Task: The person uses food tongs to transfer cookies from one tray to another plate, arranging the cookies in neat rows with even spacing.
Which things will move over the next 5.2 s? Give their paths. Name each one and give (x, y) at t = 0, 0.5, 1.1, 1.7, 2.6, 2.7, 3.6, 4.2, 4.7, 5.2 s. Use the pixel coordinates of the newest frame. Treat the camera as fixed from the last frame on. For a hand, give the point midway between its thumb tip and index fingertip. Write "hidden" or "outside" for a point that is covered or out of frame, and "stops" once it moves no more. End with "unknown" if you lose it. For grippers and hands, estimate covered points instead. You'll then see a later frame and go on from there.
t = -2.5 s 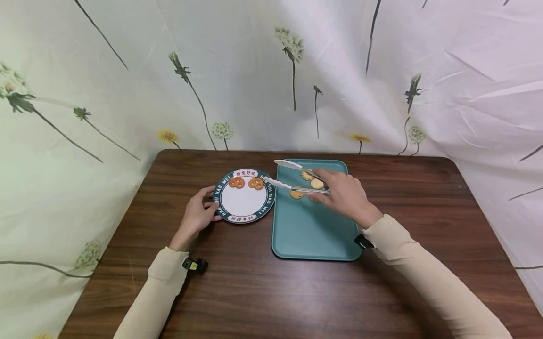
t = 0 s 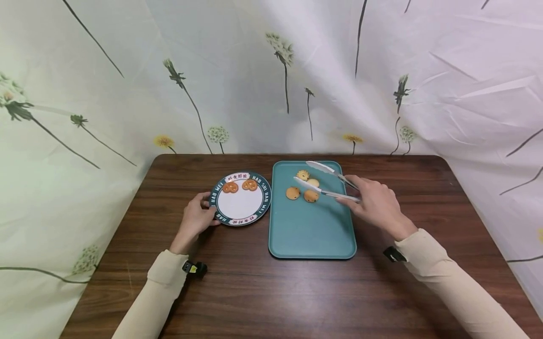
metal food tongs with white tips: (330, 183) (333, 191) (336, 198) (338, 202) (337, 204) (337, 204) (337, 202) (327, 198) (310, 196) (295, 193)
round golden chocolate chip cookie: (311, 196) (311, 196) (311, 196) (311, 196) (312, 195) (312, 195) (310, 193) (300, 189) (282, 189) (266, 187)
right hand: (329, 189) (334, 197) (338, 205) (339, 209) (338, 212) (338, 212) (337, 210) (328, 205) (311, 202) (295, 200)

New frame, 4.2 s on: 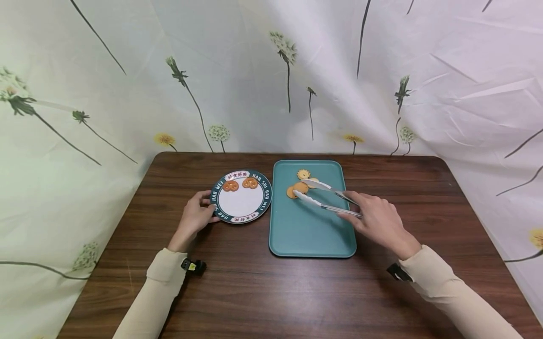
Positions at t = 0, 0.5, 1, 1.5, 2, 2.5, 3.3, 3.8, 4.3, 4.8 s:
metal food tongs with white tips: (327, 197) (311, 195) (296, 192) (282, 195) (272, 198) (266, 201) (258, 202) (255, 202) (253, 201) (252, 199)
round golden chocolate chip cookie: (301, 187) (284, 187) (268, 185) (255, 190) (246, 193) (239, 197) (231, 198) stops
right hand: (329, 204) (311, 201) (296, 199) (282, 200) (273, 203) (265, 206) (257, 206) (254, 205) stops

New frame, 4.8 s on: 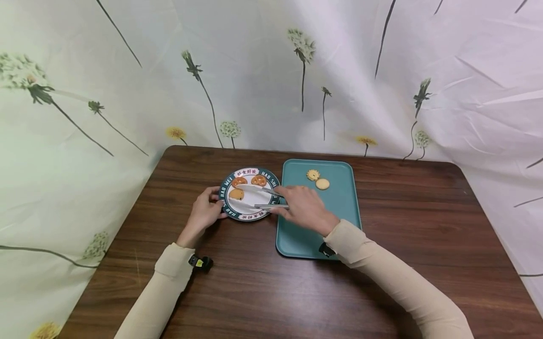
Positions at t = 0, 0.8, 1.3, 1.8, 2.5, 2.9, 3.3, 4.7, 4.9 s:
metal food tongs with white tips: (260, 197) (260, 196) (260, 196) (261, 197) (264, 195) (282, 190) (296, 186) (323, 193) (325, 194)
right hand: (260, 200) (260, 199) (260, 199) (260, 199) (264, 198) (280, 194) (295, 192) (321, 199) (323, 200)

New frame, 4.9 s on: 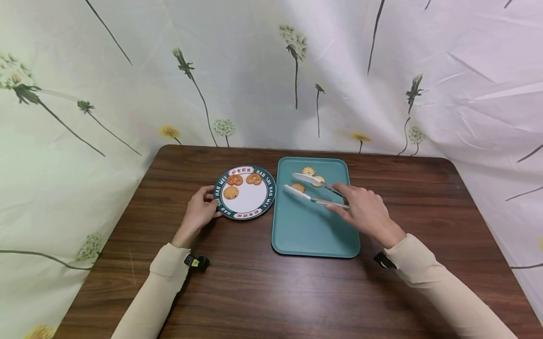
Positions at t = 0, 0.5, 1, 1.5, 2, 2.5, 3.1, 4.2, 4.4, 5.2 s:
metal food tongs with white tips: (320, 191) (322, 195) (323, 196) (324, 198) (325, 198) (325, 198) (325, 195) (310, 192) (306, 191) (294, 192)
round golden chocolate chip cookie: (299, 187) (299, 187) (299, 187) (298, 189) (298, 189) (298, 189) (297, 186) (281, 183) (278, 181) (266, 184)
right hand: (318, 197) (320, 201) (321, 203) (323, 204) (324, 204) (324, 205) (323, 201) (309, 198) (305, 197) (293, 199)

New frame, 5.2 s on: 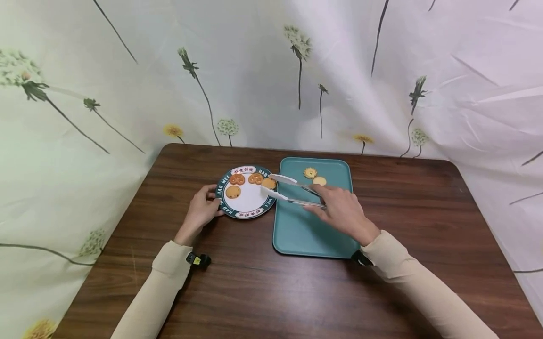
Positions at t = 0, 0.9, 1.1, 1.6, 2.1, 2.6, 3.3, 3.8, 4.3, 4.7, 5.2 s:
metal food tongs with white tips: (296, 192) (283, 195) (282, 196) (279, 196) (277, 197) (276, 196) (276, 196) (280, 194) (291, 190) (304, 187) (318, 188)
round golden chocolate chip cookie: (268, 184) (257, 189) (254, 190) stops
right hand: (295, 199) (281, 200) (279, 200) (277, 200) (275, 200) (274, 199) (274, 200) (277, 198) (289, 196) (301, 192) (314, 195)

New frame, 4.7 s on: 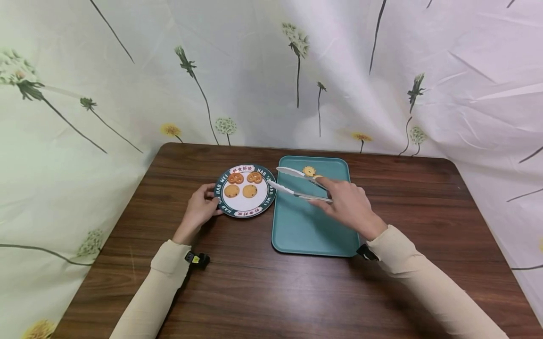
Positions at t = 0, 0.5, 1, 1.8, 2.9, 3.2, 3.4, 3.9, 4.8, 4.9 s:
metal food tongs with white tips: (303, 186) (316, 187) (329, 187) (338, 190) (342, 191) stops
right hand: (300, 191) (313, 193) (325, 193) (336, 196) (341, 197) stops

